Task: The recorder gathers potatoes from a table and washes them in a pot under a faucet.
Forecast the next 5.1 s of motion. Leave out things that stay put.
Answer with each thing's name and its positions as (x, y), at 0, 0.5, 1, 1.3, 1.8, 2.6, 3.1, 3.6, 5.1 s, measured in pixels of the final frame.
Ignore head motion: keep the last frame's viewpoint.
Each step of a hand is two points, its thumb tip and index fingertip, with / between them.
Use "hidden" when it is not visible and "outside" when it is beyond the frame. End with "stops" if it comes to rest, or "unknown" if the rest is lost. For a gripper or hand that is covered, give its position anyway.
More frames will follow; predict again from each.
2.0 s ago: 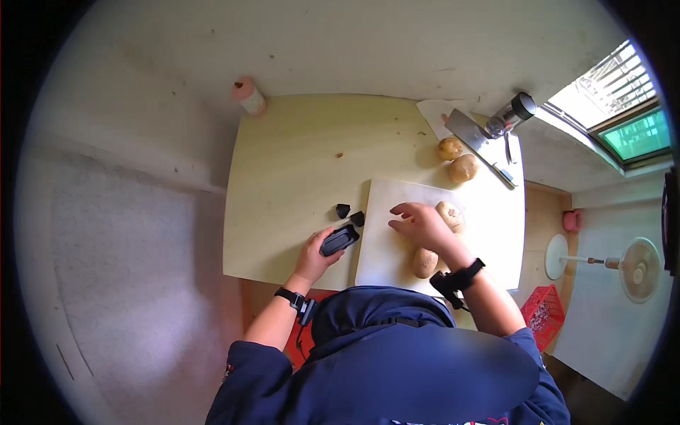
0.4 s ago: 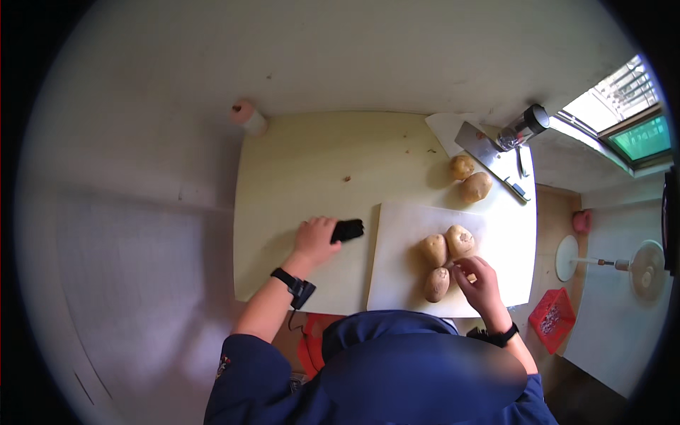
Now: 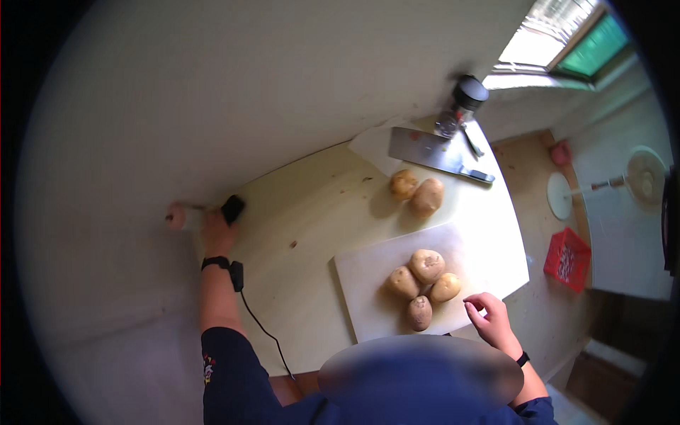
white paper tissue: (374, 147) (374, 147) (366, 150) (320, 170) (368, 211) hidden hidden outside (360, 395)
left hand: (231, 223)/(219, 209) (358, 171)/(354, 156) (348, 162)/(345, 161) (298, 180)/(301, 178) outside unknown
right hand: (468, 304)/(469, 301) (472, 219)/(477, 207) (471, 183)/(471, 170) (471, 180)/(470, 167) (485, 208)/(492, 189) (499, 263)/(506, 249) (510, 278)/(516, 265) (505, 281)/(510, 263) (380, 395)/(362, 390)

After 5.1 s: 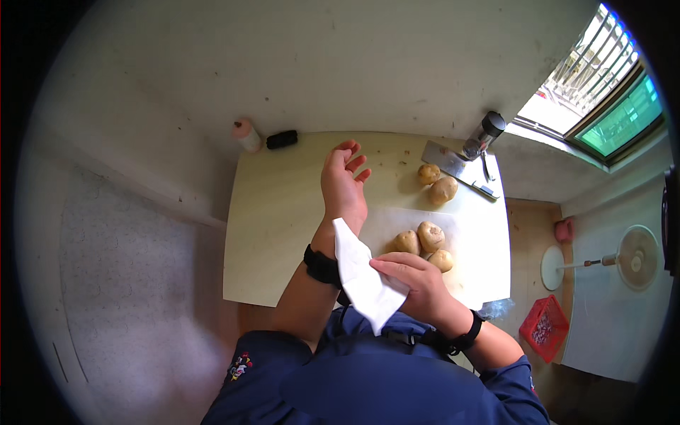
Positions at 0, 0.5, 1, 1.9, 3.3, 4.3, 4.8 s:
white paper tissue: (367, 278) (363, 277) (406, 218) (456, 254) (402, 152) stops
small dark-yellow potato: (429, 174) (429, 174) (429, 174) (429, 174) (429, 174) (389, 196) (379, 245)
large oval potato: (443, 190) (443, 190) (443, 190) (443, 190) (443, 190) (440, 199) (458, 241)
left hand: (347, 151)/(353, 144) (344, 152)/(348, 146) (395, 235)/(399, 220) (455, 276)/(449, 260) (401, 164)/(401, 147) (388, 213)/(385, 184) (380, 260)/(376, 231)
right hand: (381, 292)/(373, 267) (387, 287)/(378, 263) (419, 233)/(418, 218) (488, 184)/(486, 180) (478, 204)/(482, 195) (437, 211)/(447, 187) (451, 246)/(470, 235)

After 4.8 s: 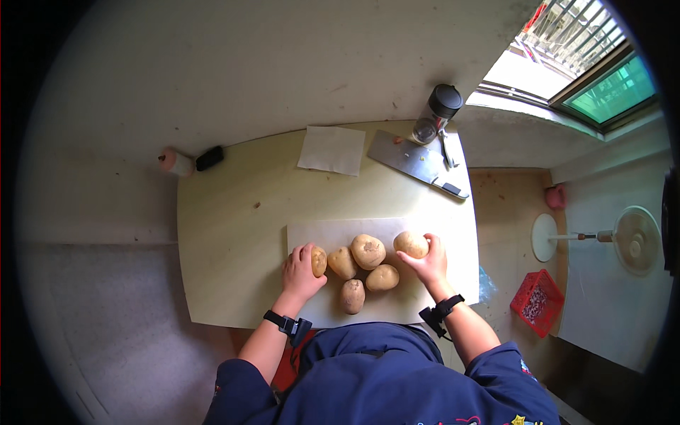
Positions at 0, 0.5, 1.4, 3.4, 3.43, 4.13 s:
white cutting board: (359, 272) (362, 271) (365, 285) (511, 370) (513, 371) (540, 382)
small dark-yellow potato: (317, 260) (313, 262) (319, 263) (526, 339) (528, 341) (555, 362)
large oval potato: (411, 245) (406, 253) (408, 281) (517, 389) (519, 391) (538, 399)
smooth yellow potato with a dark patch: (382, 278) (382, 278) (381, 299) (523, 385) (525, 386) (547, 393)
left hand: (321, 275)/(312, 245) (311, 272)/(283, 250) (292, 261)/(292, 256) (542, 337)/(533, 325) (544, 338)/(535, 326) (566, 359)/(562, 352)
right hand: (400, 254)/(426, 237) (434, 256)/(443, 249) (434, 307)/(449, 305) (507, 405)/(492, 409) (508, 406)/(493, 410) (526, 412)/(515, 415)

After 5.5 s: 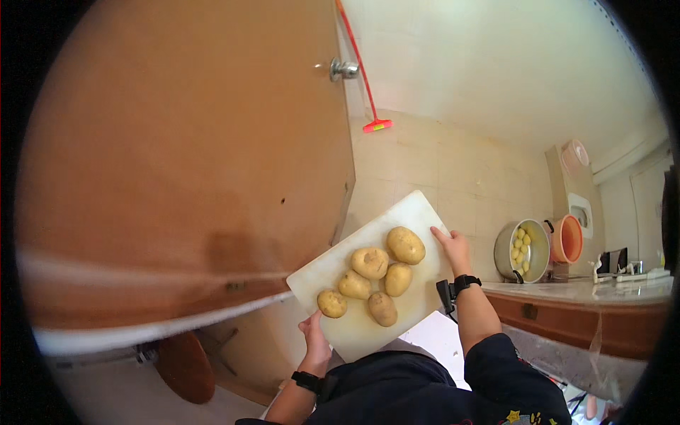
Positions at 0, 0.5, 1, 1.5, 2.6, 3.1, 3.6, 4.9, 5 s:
white cutting board: (372, 276) (373, 279) (353, 321) (369, 313) (400, 340) (414, 314) (408, 309) (440, 297) (440, 297)
small dark-yellow potato: (331, 304) (328, 299) (299, 330) (319, 295) (356, 288) (371, 259) (376, 257) (418, 233) (418, 233)
large oval potato: (406, 245) (413, 256) (409, 315) (427, 330) (441, 390) (461, 366) (451, 349) (484, 320) (484, 320)
smooth yellow potato with a dark patch: (398, 279) (399, 289) (380, 345) (387, 345) (391, 388) (412, 365) (409, 344) (444, 329) (444, 329)
left hand: (320, 311)/(314, 317) (309, 303)/(308, 304) (275, 328)/(271, 328) (297, 278)/(291, 279) (343, 256)/(340, 249) (369, 229)/(356, 213) (357, 243)/(345, 232) (325, 315)/(325, 309) (325, 337)/(325, 331)
right hand: (435, 232)/(448, 240) (442, 247)/(456, 255) (437, 314)/(441, 324) (450, 345)/(446, 355) (451, 413)/(442, 413) (474, 392)/(460, 395) (446, 380)/(437, 388) outside outside

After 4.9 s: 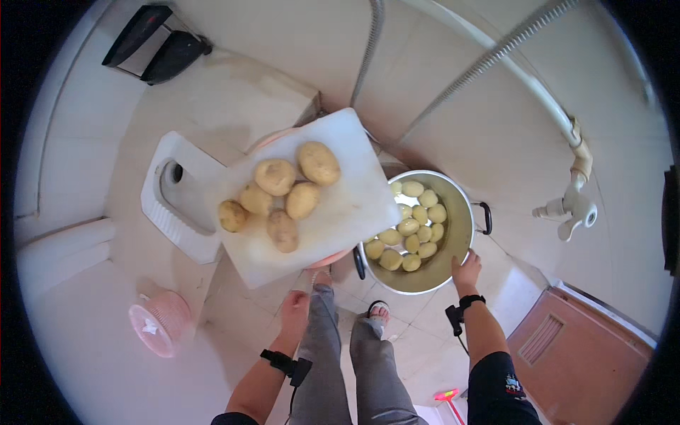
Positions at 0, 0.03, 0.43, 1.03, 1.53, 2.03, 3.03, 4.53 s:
smooth yellow potato with a dark patch: (302, 200) (302, 200) (302, 200) (302, 200) (302, 200) (302, 200) (287, 179) (437, 162)
metal pot of peeled potatoes: (414, 232) (414, 232) (424, 238) (445, 269) (461, 321) stops
white faucet lever: (574, 224) (574, 224) (574, 224) (574, 224) (574, 224) (574, 224) (493, 159) (491, 144)
left hand: (300, 294)/(298, 293) (321, 297)/(318, 295) (358, 270)/(353, 270) (394, 274)/(386, 273) (441, 327)/(443, 305) (355, 299)/(352, 289) (300, 204)/(291, 181) (406, 186)/(405, 171)
right hand: (451, 256)/(466, 249) (457, 256)/(473, 248) (484, 216)/(490, 218) (491, 290)/(495, 294) (476, 367)/(474, 370) (417, 320)/(411, 320) (523, 191)/(513, 180) (458, 223)/(438, 226)

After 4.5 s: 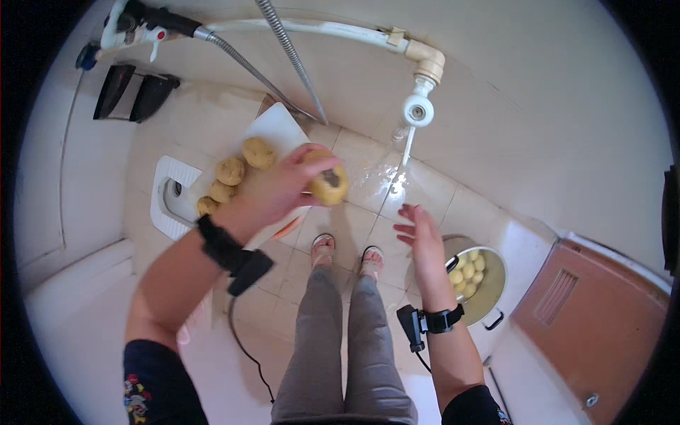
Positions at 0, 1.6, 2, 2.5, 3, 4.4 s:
smooth yellow potato with a dark patch: (326, 178) (339, 189) (382, 157) (397, 156) (381, 143) (396, 145)
white faucet lever: (411, 136) (411, 136) (411, 136) (409, 122) (391, 120) (380, 119)
left hand: (333, 186)/(335, 165) (339, 175)/(336, 173) (370, 143)/(370, 143) (350, 130)/(365, 130) (358, 128)/(370, 131) (363, 137)/(372, 137)
right hand: (424, 205)/(406, 205) (257, 372)/(242, 362) (403, 157)/(448, 105) (394, 130)/(456, 103) (379, 145)/(402, 96) (358, 135)/(410, 84)

